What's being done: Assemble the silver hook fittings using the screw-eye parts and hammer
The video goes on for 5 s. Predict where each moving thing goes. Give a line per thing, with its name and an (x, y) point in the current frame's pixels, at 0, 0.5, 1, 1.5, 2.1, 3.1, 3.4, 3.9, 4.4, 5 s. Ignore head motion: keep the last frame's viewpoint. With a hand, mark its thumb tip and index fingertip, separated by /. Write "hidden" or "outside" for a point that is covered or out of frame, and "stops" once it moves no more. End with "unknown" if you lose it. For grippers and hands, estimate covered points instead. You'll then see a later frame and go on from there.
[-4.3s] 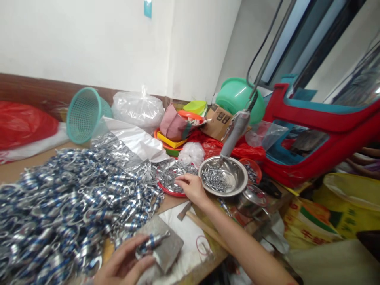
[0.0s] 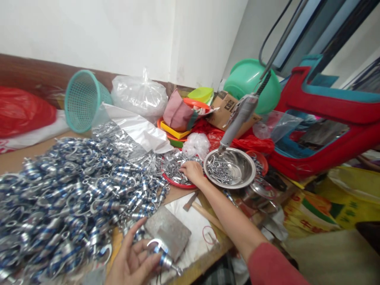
wooden-handled hammer: (211, 219) (211, 219) (211, 219) (211, 219) (211, 219) (211, 219) (211, 219) (211, 219) (215, 241) (211, 262)
right hand: (179, 170)/(180, 170) (178, 171)/(180, 169) (178, 200)/(174, 203) (172, 244)/(160, 248) (164, 252)/(153, 254) (165, 244)/(155, 239) (164, 246)/(156, 241) (179, 225)/(174, 219) (209, 243)/(199, 226) (208, 256)/(195, 232)

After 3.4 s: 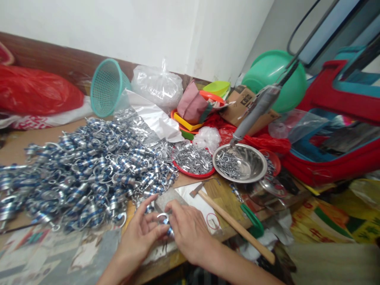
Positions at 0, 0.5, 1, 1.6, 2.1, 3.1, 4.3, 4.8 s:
silver hook fitting with blue bands: (168, 228) (171, 230) (171, 230) (171, 233) (172, 220) (168, 219) (170, 225) (172, 228)
wooden-handled hammer: (233, 222) (233, 222) (220, 222) (216, 237) (231, 220) stops
left hand: (169, 223)/(157, 196) (169, 222)/(156, 196) (169, 222)/(157, 196) (168, 220)/(157, 196) (172, 221)/(170, 220) (169, 222)/(171, 216) (174, 224)/(161, 202) (172, 226)/(159, 202)
right hand: (172, 218)/(165, 213) (187, 203)/(182, 198) (213, 222)/(205, 208) (211, 233)/(201, 212) (205, 168)/(200, 163) (171, 217)/(169, 221) (200, 170)/(195, 167) (197, 159)/(196, 159)

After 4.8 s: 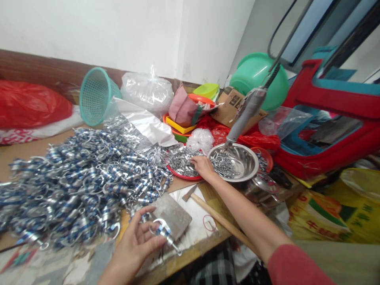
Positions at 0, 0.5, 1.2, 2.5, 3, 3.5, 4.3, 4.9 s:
silver hook fitting with blue bands: (167, 235) (167, 236) (162, 230) (166, 235) (168, 234) (170, 234) (171, 246) (170, 249)
wooden-handled hammer: (221, 221) (221, 221) (221, 221) (212, 234) (222, 227) stops
right hand: (191, 161)/(190, 162) (176, 217)/(171, 219) (169, 225)/(161, 222) (207, 229)/(197, 210) (191, 169)/(191, 166) (188, 175)/(186, 177) (182, 246)/(173, 249) (185, 271)/(173, 265)

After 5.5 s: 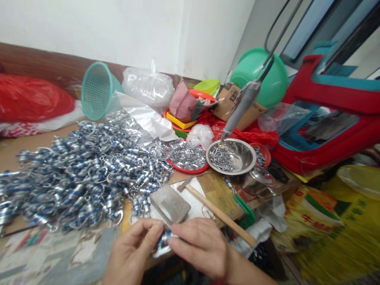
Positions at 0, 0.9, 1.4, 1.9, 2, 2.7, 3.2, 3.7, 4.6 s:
silver hook fitting with blue bands: (167, 236) (169, 233) (165, 227) (163, 221) (163, 221) (164, 219) (164, 220) (165, 221) hidden
wooden-handled hammer: (218, 212) (218, 212) (218, 212) (218, 212) (218, 212) (218, 212) (218, 212) (206, 207) (214, 207)
left hand: (163, 225)/(165, 231) (165, 234)/(171, 239) (164, 226)/(154, 205) (163, 217)/(155, 197) (163, 216)/(155, 196) (163, 214)/(153, 193) stops
right hand: (178, 254)/(168, 247) (184, 250)/(170, 242) (172, 227)/(168, 226) (189, 162)/(189, 158) (190, 160)/(191, 157) (164, 209)/(161, 211) (166, 203)/(161, 204) (204, 206)/(196, 194) (205, 201)/(203, 191)

